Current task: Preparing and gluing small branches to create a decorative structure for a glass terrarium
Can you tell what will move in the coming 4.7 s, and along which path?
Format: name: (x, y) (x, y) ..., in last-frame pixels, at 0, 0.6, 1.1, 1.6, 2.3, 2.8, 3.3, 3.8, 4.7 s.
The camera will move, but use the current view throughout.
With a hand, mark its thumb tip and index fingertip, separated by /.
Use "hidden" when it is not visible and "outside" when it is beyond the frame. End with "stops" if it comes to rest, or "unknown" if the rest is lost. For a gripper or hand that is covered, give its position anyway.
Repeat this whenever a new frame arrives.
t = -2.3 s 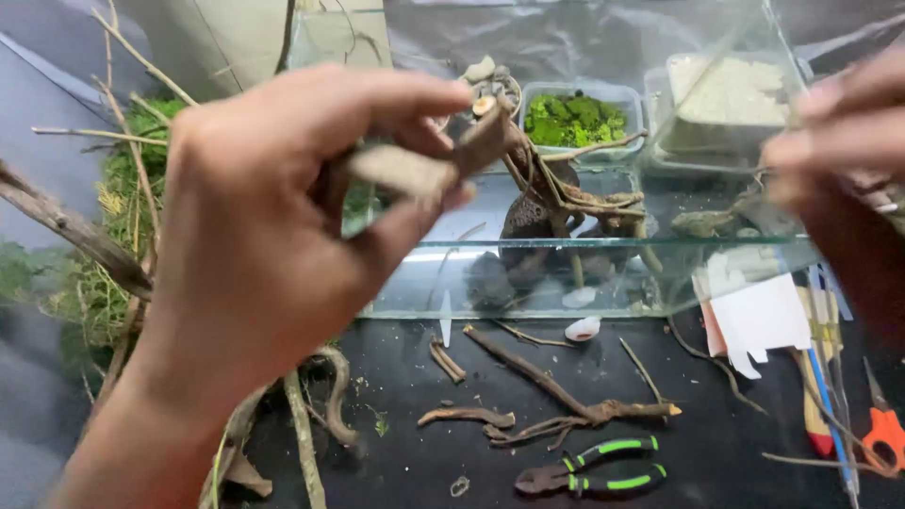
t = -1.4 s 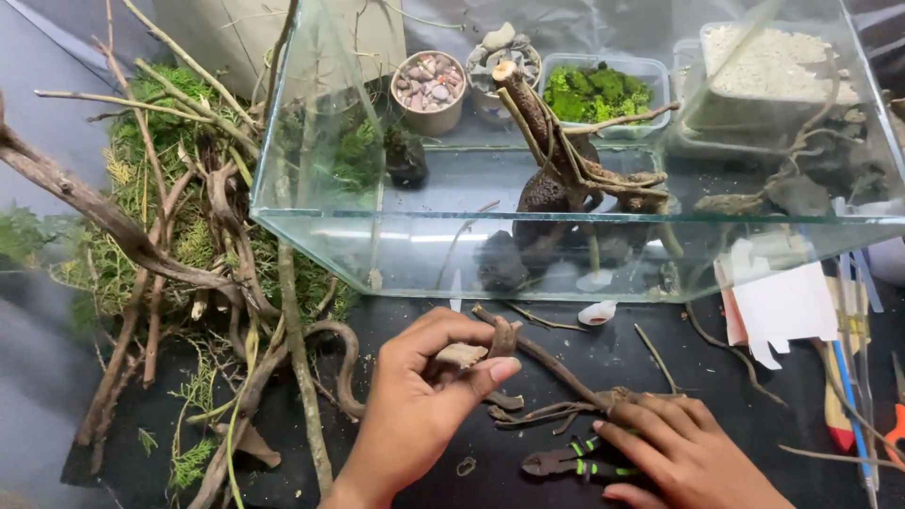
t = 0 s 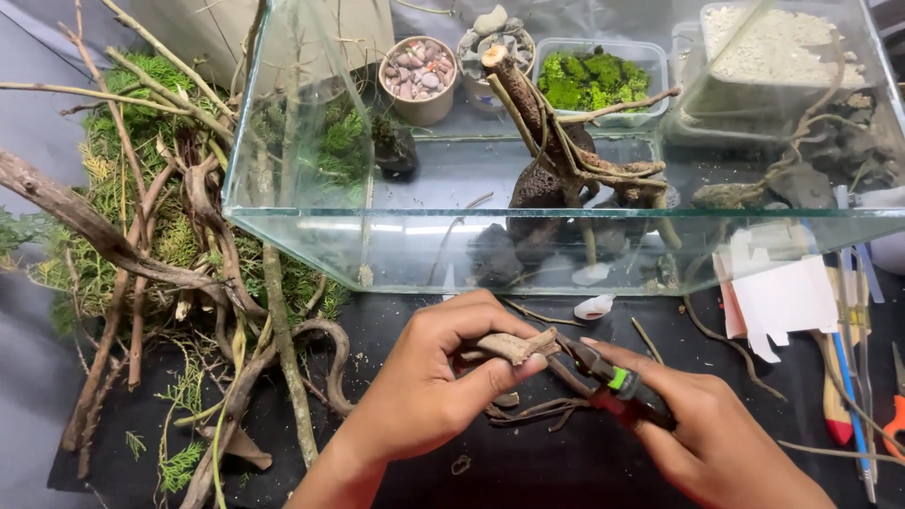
green and black cutting pliers: (617, 379) (612, 364) (618, 361) (616, 348) (616, 344) (614, 346) (614, 351) (612, 349) (621, 359)
thick pale driftwood piece: (498, 348) (499, 340) (502, 327) (504, 323) (502, 321) (499, 320) (499, 322) stops
short slender driftwood twig: (539, 344) (540, 335) (541, 323) (544, 318) (543, 316) (540, 314) (540, 318) stops
left hand: (535, 360)/(546, 347) (530, 353)/(541, 346) (536, 338)/(545, 329) (530, 335)/(550, 322) (527, 333)/(546, 316) (524, 328)/(544, 320) (523, 333)/(543, 322) (516, 334)/(540, 326) (533, 337)/(544, 330)
right hand: (621, 409)/(588, 348) (633, 406)/(609, 338) (633, 397)/(605, 325) (640, 392)/(612, 318) (644, 389)/(616, 317) (640, 391)/(612, 316) (635, 396)/(610, 321) (634, 383)/(614, 318) (662, 409)/(612, 320)

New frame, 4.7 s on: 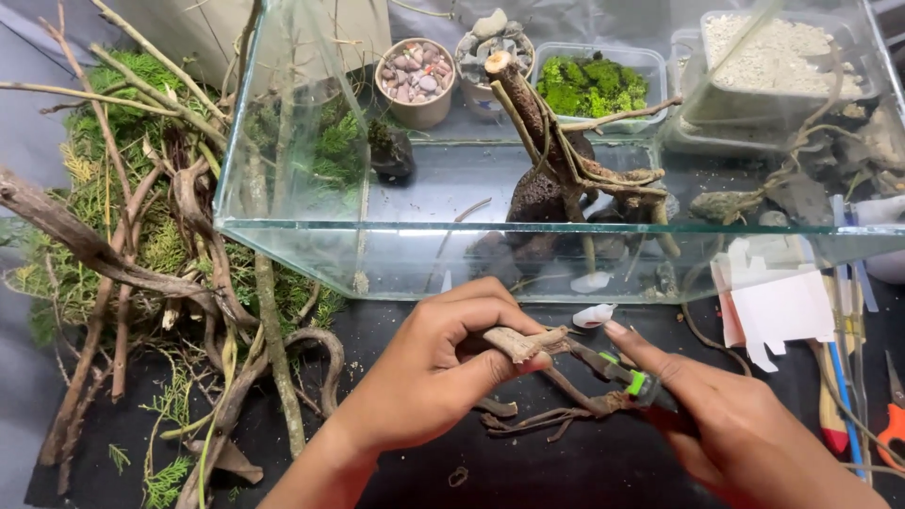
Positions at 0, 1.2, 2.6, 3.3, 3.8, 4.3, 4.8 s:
green and black cutting pliers: (626, 376) (624, 374) (651, 370) (672, 366) (639, 346) (651, 371) (615, 372)
thick pale driftwood piece: (506, 342) (508, 351) (505, 351) (509, 356) (485, 350) (491, 352) (496, 346)
short slender driftwood twig: (549, 339) (549, 345) (547, 348) (560, 359) (532, 346) (531, 339) (534, 333)
left hand: (538, 353)/(549, 346) (544, 356)/(549, 349) (539, 363)/(551, 352) (529, 374)/(545, 354) (533, 357)/(533, 341) (540, 355)/(543, 340) (545, 343)/(547, 340)
right hand: (662, 421)/(613, 332) (686, 413)/(626, 337) (637, 399)/(615, 366) (593, 371)/(607, 338) (613, 368)/(581, 348) (670, 413)/(636, 326) (631, 417)/(597, 333)

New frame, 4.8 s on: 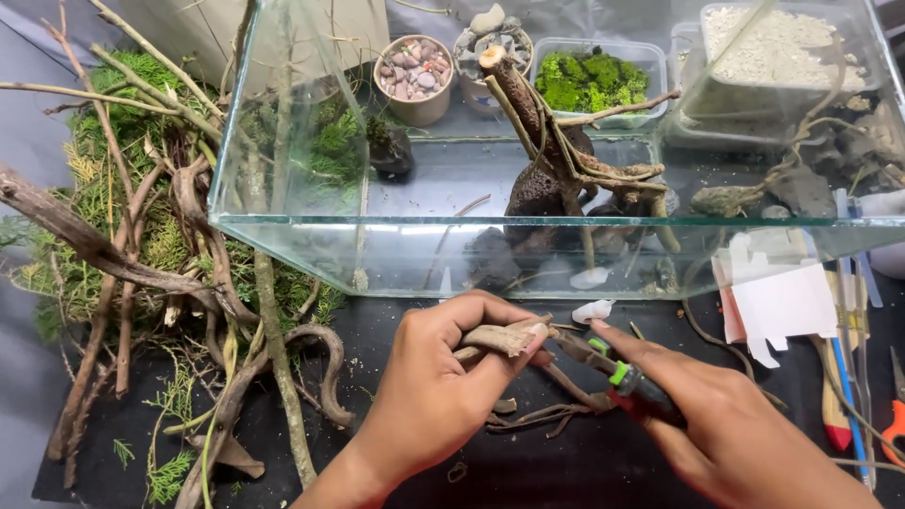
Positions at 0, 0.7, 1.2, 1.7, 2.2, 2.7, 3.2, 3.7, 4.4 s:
right hand: (628, 411)/(594, 327) (640, 409)/(596, 329) (649, 405)/(611, 325) (646, 405)/(606, 324) (656, 414)/(606, 326) (648, 432)/(610, 331) (592, 435)/(588, 357) (602, 415)/(599, 361) (635, 412)/(606, 331)

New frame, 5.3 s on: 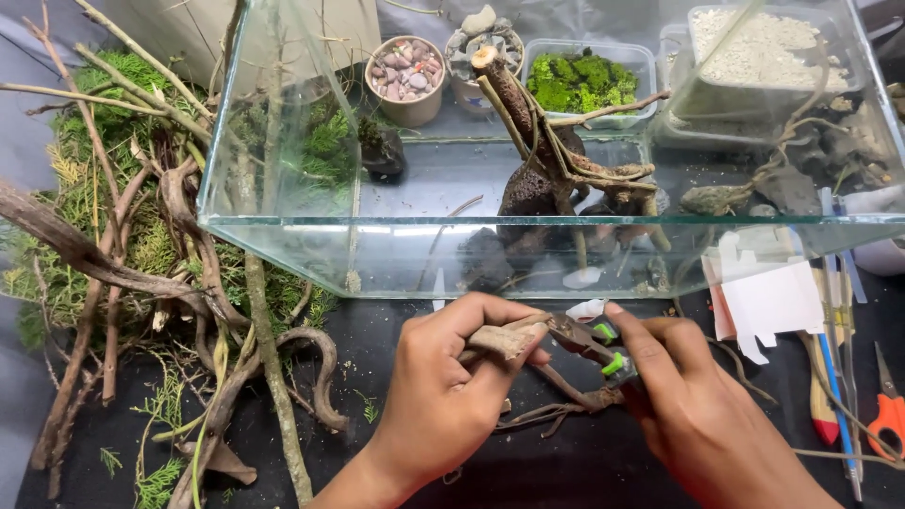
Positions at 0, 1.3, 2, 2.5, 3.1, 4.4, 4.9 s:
green and black cutting pliers: (605, 351) (632, 392) (587, 405) (691, 406) (670, 310) (652, 380) (686, 377)
thick pale driftwood piece: (493, 342) (493, 377) (492, 419) (516, 419) (515, 377) (479, 381) (496, 367)
short slender driftwood twig: (530, 325) (534, 361) (525, 375) (562, 391) (563, 369) (543, 362) (560, 369)
left hand: (538, 334)/(542, 331) (537, 375)/(532, 352) (520, 390)/(518, 384) (551, 401)/(548, 391) (560, 386)/(556, 364) (546, 375)/(522, 395) (569, 385)/(529, 405)
right hand: (631, 397)/(613, 305) (609, 429)/(587, 378) (598, 451)/(571, 378) (592, 405)/(615, 382) (585, 364)/(601, 323) (569, 378)/(584, 362) (583, 384)/(614, 368)

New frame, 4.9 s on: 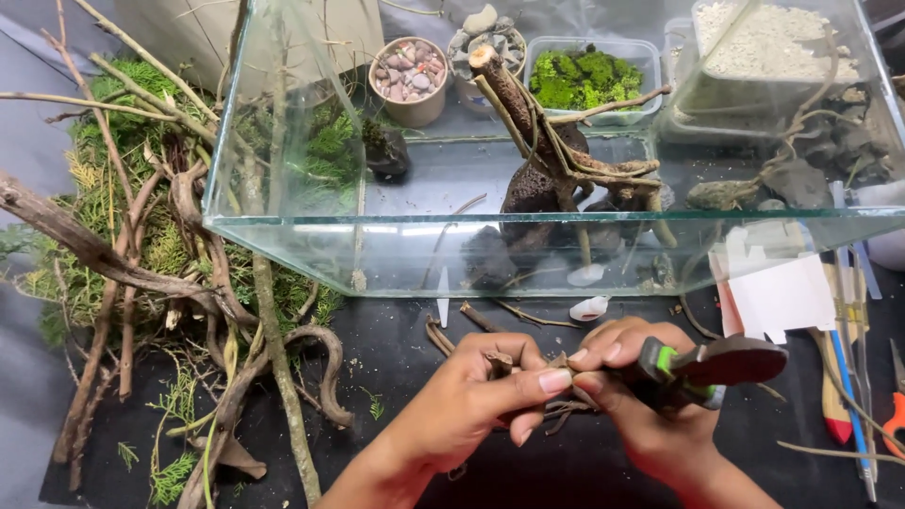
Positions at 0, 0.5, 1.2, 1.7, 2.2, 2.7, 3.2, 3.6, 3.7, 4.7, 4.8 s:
green and black cutting pliers: (686, 372) (670, 357) (548, 461) (565, 450) stops
thick pale driftwood piece: (496, 363) (500, 375) (472, 320) (485, 334) (464, 351) (470, 358) (465, 357) (458, 365) (464, 371) (397, 20) (402, 35)
short slender driftwood twig: (560, 365) (555, 367) (501, 306) (516, 316) (538, 332) (558, 333) (553, 342) (547, 339) (547, 342) (435, 109) (426, 115)
left hand: (569, 380)/(530, 401) (563, 385)/(533, 393) (501, 331)/(534, 297) (521, 342)/(546, 303) (513, 360)/(522, 307) (531, 359)/(526, 334) (517, 335)/(519, 361) (524, 359)/(524, 324) (532, 367)/(531, 333) (453, 130)/(438, 104) (435, 132)/(427, 108)
right hand: (584, 379)/(615, 363) (585, 379)/(606, 357) (554, 488)/(549, 426) (580, 417)/(587, 344) (582, 339)/(583, 318) (596, 343)/(589, 305) (572, 353)/(571, 310) (568, 349)/(563, 307) (570, 349)/(566, 307) (538, 25)/(534, 23) (525, 55)/(522, 42)

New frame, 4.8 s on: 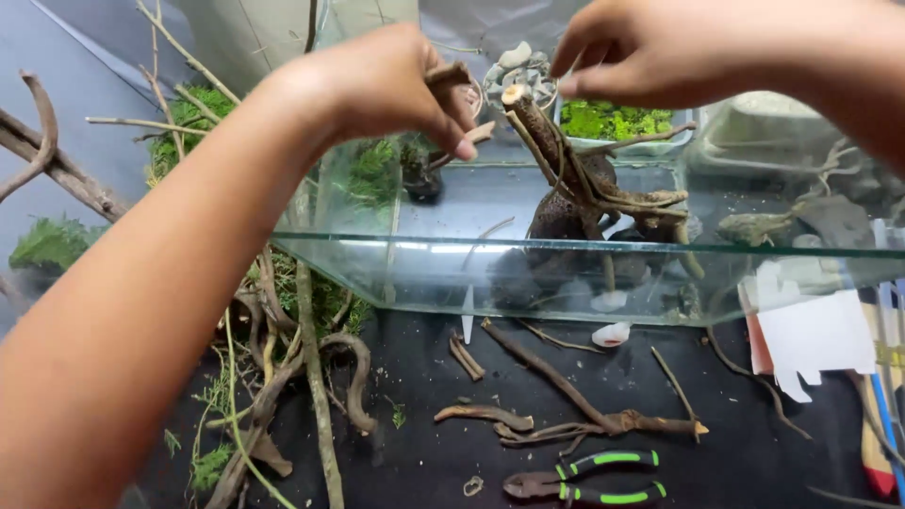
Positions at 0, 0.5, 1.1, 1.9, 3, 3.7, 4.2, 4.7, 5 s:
thick pale driftwood piece: (447, 75) (473, 102) (482, 107) (485, 111) (486, 111) (485, 114) (470, 113) (435, 113) (499, 376)
short slender driftwood twig: (464, 144) (481, 162) (499, 162) (501, 164) (500, 166) (504, 166) (467, 93) (573, 168) (609, 434)
left hand: (471, 159)/(465, 138) (493, 171)/(492, 157) (505, 171)/(507, 152) (513, 172)/(514, 153) (512, 172)/(524, 154) (502, 184)/(505, 156) (464, 136)/(466, 107) (567, 206)/(572, 168) (632, 437)/(610, 394)
right hand: (557, 92)/(555, 80) (542, 138)/(534, 117) (549, 153)/(533, 131) (553, 156)/(552, 147) (548, 159)/(574, 169) (552, 159)/(580, 166) (552, 164)/(585, 163) (747, 56)/(741, 49) (638, 417)/(621, 361)

